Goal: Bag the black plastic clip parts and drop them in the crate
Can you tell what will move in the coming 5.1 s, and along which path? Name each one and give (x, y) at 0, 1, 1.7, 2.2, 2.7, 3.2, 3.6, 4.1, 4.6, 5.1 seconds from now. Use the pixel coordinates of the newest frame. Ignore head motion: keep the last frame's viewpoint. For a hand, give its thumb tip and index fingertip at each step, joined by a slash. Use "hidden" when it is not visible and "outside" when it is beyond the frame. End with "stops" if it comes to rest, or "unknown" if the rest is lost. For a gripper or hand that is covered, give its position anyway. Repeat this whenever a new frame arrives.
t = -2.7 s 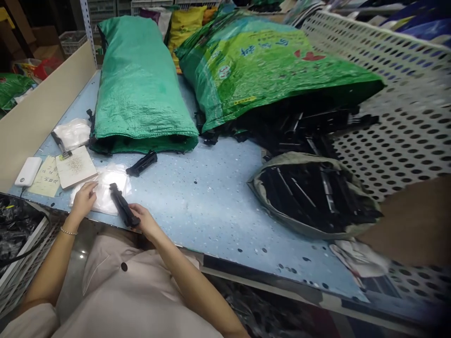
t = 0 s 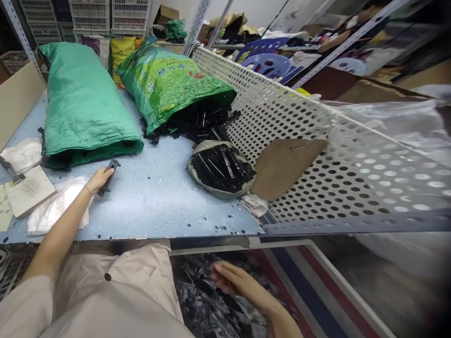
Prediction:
black plastic clip pair: (108, 177) (110, 200) (127, 194) stops
black plastic clip pair: hidden hidden (120, 154) (114, 191) (102, 187) (126, 206) stops
black plastic clip pair: hidden hidden hidden hidden hidden (111, 155) (105, 192) (97, 189) (115, 210) (113, 208)
left hand: (116, 170)/(114, 174) (115, 208)/(99, 192) (109, 172)/(114, 172) (114, 183)/(115, 177) (106, 184)/(99, 178) (107, 184)/(105, 178) (108, 184)/(104, 177) (97, 180)/(95, 174) (112, 201)/(111, 198) (110, 182)/(114, 184)

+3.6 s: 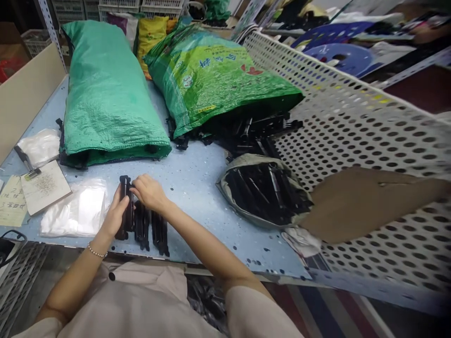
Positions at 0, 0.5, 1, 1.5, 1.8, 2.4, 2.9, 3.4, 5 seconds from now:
black plastic clip pair: (125, 207) (115, 201) (131, 223) (132, 229) stops
black plastic clip pair: hidden hidden hidden (129, 203) (125, 222) (109, 206) (116, 223) (120, 229) (120, 229)
left hand: (127, 196)/(122, 183) (115, 189)/(113, 179) (127, 211)/(126, 205) (131, 195)/(134, 196) (131, 199)/(132, 201) (109, 195)/(106, 187) (119, 208)/(117, 197) (116, 154)/(112, 152) (120, 205)/(109, 182)
right hand: (130, 188)/(131, 187) (121, 223)/(128, 221) (146, 145)/(148, 144) (136, 191)/(138, 190) (130, 191)/(133, 188) (116, 218)/(120, 221) (102, 151)/(103, 153) (127, 184)/(122, 182) (122, 191)/(126, 197)

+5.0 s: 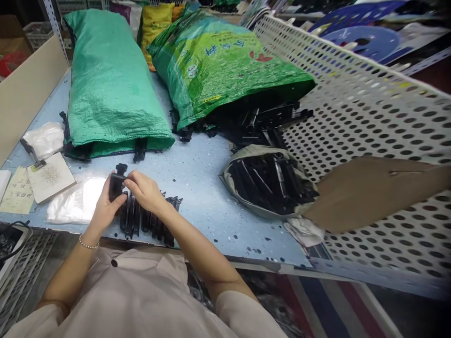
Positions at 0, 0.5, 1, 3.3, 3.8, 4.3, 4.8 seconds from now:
black plastic clip pair: (126, 217) (126, 217) (126, 217) (126, 217) (126, 217) (119, 229) (98, 226)
black plastic clip pair: (117, 186) (113, 195) (122, 210) hidden hidden hidden hidden
left hand: (123, 193)/(112, 172) (114, 191)/(109, 177) (128, 202)/(129, 200) (113, 211)/(113, 203) (94, 203)/(91, 206) (89, 203)/(92, 199) (92, 216)/(98, 203)
right hand: (125, 178)/(129, 185) (118, 218)/(123, 224) (157, 210)/(148, 199) unknown

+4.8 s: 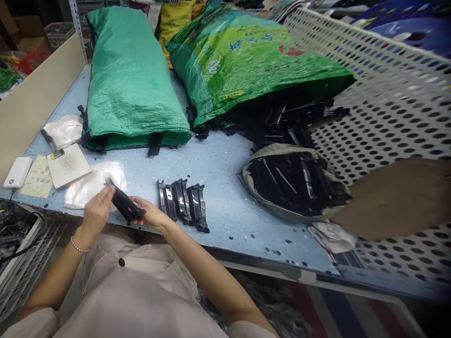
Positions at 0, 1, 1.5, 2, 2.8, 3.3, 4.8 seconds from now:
black plastic clip pair: (166, 201) (166, 201) (166, 201) (166, 201) (130, 201) (136, 200) hidden
black plastic clip pair: (125, 203) (182, 200) (345, 320) hidden hidden hidden hidden
small clear plastic bag: (107, 183) (176, 195) (332, 310) hidden hidden hidden hidden
small clear plastic bag: hidden hidden hidden (104, 183) (102, 185) (128, 190) hidden
left hand: (109, 203)/(116, 190) (159, 223)/(170, 216) (126, 202)/(126, 192) (110, 190)/(107, 193) (103, 193)/(108, 189) (119, 212)/(130, 202) (110, 192)/(109, 194)
right hand: (128, 207)/(126, 203) (184, 213)/(176, 214) (345, 321)/outside (250, 282)/(260, 300) (135, 208)/(130, 208) (137, 209)/(134, 204) unknown

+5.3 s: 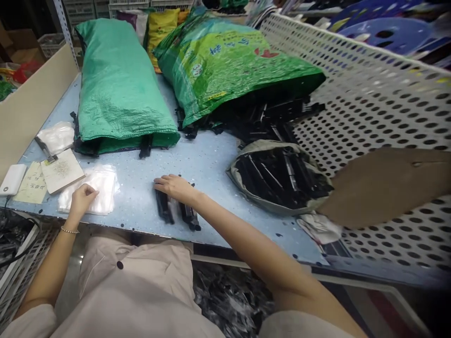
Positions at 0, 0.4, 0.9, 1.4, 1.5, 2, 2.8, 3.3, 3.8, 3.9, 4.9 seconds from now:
black plastic clip pair: (189, 214) (189, 214) (189, 214) (189, 214) (189, 214) (189, 214) (189, 214) (132, 190) (106, 179) (112, 180) (186, 223)
black plastic clip pair: (164, 203) (120, 201) (116, 204) (105, 205) (110, 203) (240, 249) hidden hidden hidden hidden hidden
small clear plastic bag: (97, 188) (97, 189) (97, 190) (96, 191) (100, 190) (235, 248) hidden hidden hidden hidden hidden
small clear plastic bag: hidden hidden hidden hidden hidden hidden (96, 187) (96, 188) (95, 191) (93, 191) (176, 206)
left hand: (99, 192)/(94, 192) (96, 192)/(89, 192) (82, 196)/(89, 192) (83, 197)/(85, 182) (92, 204)/(97, 187) (154, 234)/(168, 227) (105, 194)/(101, 197) (102, 194)/(100, 195) (98, 192)/(91, 195) (94, 191)/(86, 194) (153, 230)/(167, 219)
right hand: (161, 188)/(154, 190) (124, 208)/(123, 210) (120, 216)/(122, 215) (110, 212)/(107, 215) (112, 210)/(113, 210) (244, 268)/(236, 255) (209, 206)/(190, 198) (138, 200)/(134, 202) (108, 190)/(107, 192) (110, 190)/(110, 192) (174, 232)/(169, 212)

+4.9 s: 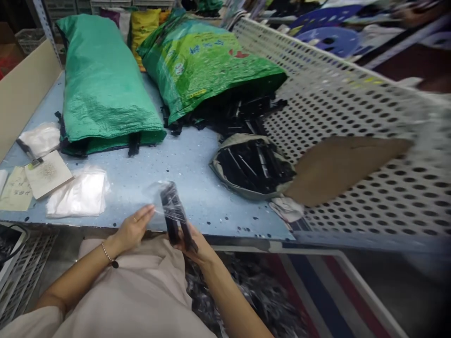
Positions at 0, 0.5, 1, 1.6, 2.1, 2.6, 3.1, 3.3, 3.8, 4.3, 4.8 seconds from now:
black plastic clip pair: (176, 216) (248, 297) hidden hidden hidden hidden hidden hidden hidden hidden hidden
black plastic clip pair: (134, 145) (134, 145) (135, 142) (146, 185) (131, 182) (145, 194) (148, 191) stops
black plastic clip pair: hidden hidden hidden hidden hidden hidden (135, 164) (138, 173) (133, 185) (128, 194) (131, 202)
small clear plastic bag: (166, 201) (244, 293) hidden hidden hidden hidden hidden hidden hidden hidden hidden
left hand: (146, 226)/(159, 215) (159, 238)/(176, 227) (138, 157)/(136, 147) (144, 184)/(146, 182) (135, 185)/(130, 182) (119, 165)/(120, 160) (132, 176)/(128, 168) (140, 182)/(131, 167) (135, 190)/(132, 190) (85, 148)/(83, 146) (131, 185)/(127, 173)
right hand: (166, 226)/(160, 207) (264, 310)/(281, 322) unknown

